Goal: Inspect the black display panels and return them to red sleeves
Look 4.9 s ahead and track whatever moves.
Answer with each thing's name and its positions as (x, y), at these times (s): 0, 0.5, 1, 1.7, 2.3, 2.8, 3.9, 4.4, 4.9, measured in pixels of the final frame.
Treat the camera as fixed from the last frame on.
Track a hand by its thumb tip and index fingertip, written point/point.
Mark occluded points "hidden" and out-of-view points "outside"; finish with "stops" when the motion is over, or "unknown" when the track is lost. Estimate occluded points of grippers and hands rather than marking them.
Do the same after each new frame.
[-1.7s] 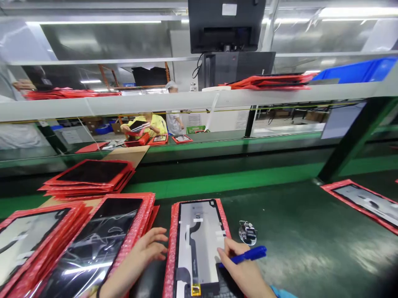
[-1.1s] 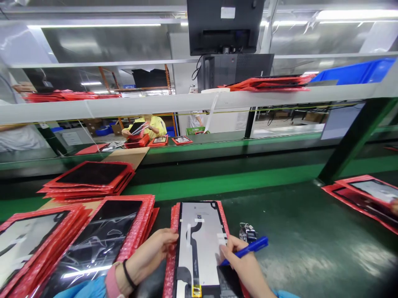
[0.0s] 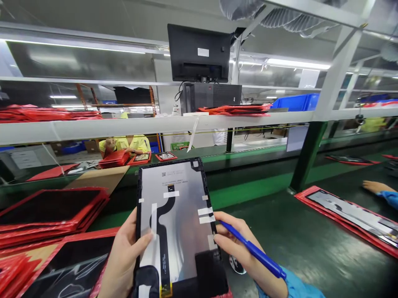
blue pen: (251, 248) (225, 236) (232, 228) (226, 221) (244, 236) (227, 245) (221, 264) (235, 254) (236, 260)
black display panel with silver back: (179, 230) (166, 224) (168, 224) (179, 213) (190, 213) (149, 210) (140, 238) stops
left hand: (159, 228)/(150, 200) (147, 222)/(137, 198) (149, 214)/(145, 197) (179, 256)/(192, 244) (146, 214)/(144, 219) (101, 221)/(103, 222) (96, 220)/(93, 229) stops
right hand: (212, 235)/(204, 224) (194, 214)/(198, 222) (199, 210)/(194, 214) (209, 215)/(201, 204) (227, 232)/(214, 211) (195, 231)/(195, 202) (189, 250)/(180, 259) (198, 233)/(180, 262) (196, 245)/(184, 260)

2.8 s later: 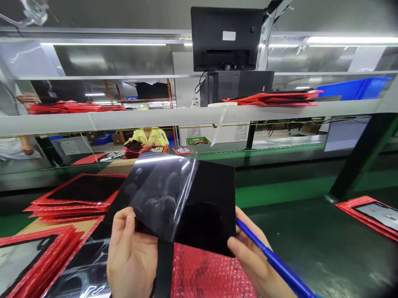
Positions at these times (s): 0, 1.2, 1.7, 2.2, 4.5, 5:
blue pen: (272, 259) (267, 281) (292, 277) (291, 282) (306, 265) (289, 232)
black display panel with silver back: (177, 204) (169, 232) (169, 231) (169, 231) (212, 254) (232, 245)
left hand: (133, 210)/(135, 211) (127, 207)/(125, 216) stops
right hand: (230, 235)/(226, 201) (226, 257)/(212, 262) (239, 241)/(217, 269) (235, 253)/(219, 265) (266, 241)/(285, 246) (256, 211)/(267, 205)

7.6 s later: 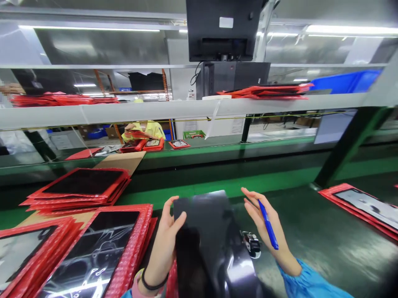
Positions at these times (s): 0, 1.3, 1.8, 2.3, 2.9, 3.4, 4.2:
blue pen: (267, 223) hidden hidden (259, 284) (252, 289) (253, 272) (288, 254)
black display panel with silver back: (211, 250) (198, 271) (118, 282) (74, 287) (77, 279) stops
red bubble-wrap sleeve: (176, 277) (176, 277) (125, 281) (81, 285) (82, 278) stops
black display panel with silver back: hidden hidden (203, 272) (203, 272) (203, 272) (208, 267) (209, 233)
left hand: (185, 210)/(178, 197) (182, 261)/(177, 258) (108, 252)/(115, 228) (74, 251)/(75, 241) (176, 275)/(178, 258) (202, 259)/(199, 248) (181, 205)/(172, 186)

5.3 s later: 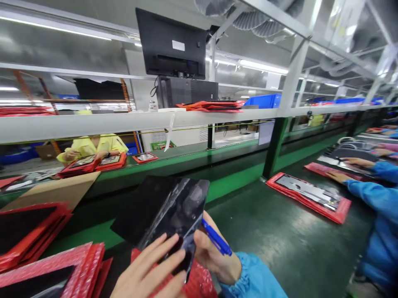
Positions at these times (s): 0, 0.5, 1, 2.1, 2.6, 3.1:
blue pen: (214, 235) (221, 245) hidden (208, 274) (216, 273) (226, 270)
black display panel with silver back: (163, 219) (167, 218) (169, 217) (111, 233) (115, 257) (129, 262)
right hand: (195, 234)/(182, 204) (198, 244)/(185, 203) unknown

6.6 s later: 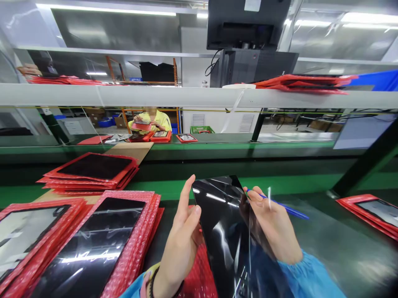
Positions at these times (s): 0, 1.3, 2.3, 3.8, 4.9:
blue pen: (283, 206) (267, 208) (296, 260) (267, 277) (269, 283)
black display panel with silver back: (235, 238) (235, 246) (215, 261) hidden (86, 260)
red bubble-wrap sleeve: (199, 273) (199, 273) (199, 273) hidden (92, 261)
black display panel with silver back: hidden hidden hidden (210, 265) (218, 268)
left hand: (197, 202)/(188, 178) (212, 206)/(192, 177) (189, 217)/(181, 202) unknown
right hand: (256, 202)/(259, 191) (242, 200)/(252, 191) (267, 239)/(264, 226) (262, 260)/(241, 259) (233, 267)/(242, 277)

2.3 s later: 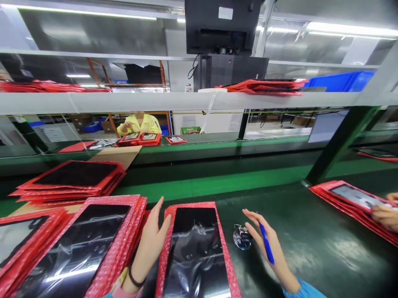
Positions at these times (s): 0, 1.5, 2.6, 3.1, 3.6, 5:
blue pen: (266, 242) (240, 259) (242, 265) (290, 260) (267, 240) (255, 208)
black display panel with silver back: (196, 252) hidden (60, 263) stops
red bubble-wrap sleeve: (197, 251) hidden (66, 263) stops
black display panel with silver back: hidden (191, 257) (198, 258) (199, 223) (190, 210) (197, 203)
right hand: (243, 227)/(241, 216) (235, 245)/(220, 247) (211, 255)/(220, 264) (264, 226)/(256, 217) (232, 221)/(229, 187) (239, 199)/(219, 194)

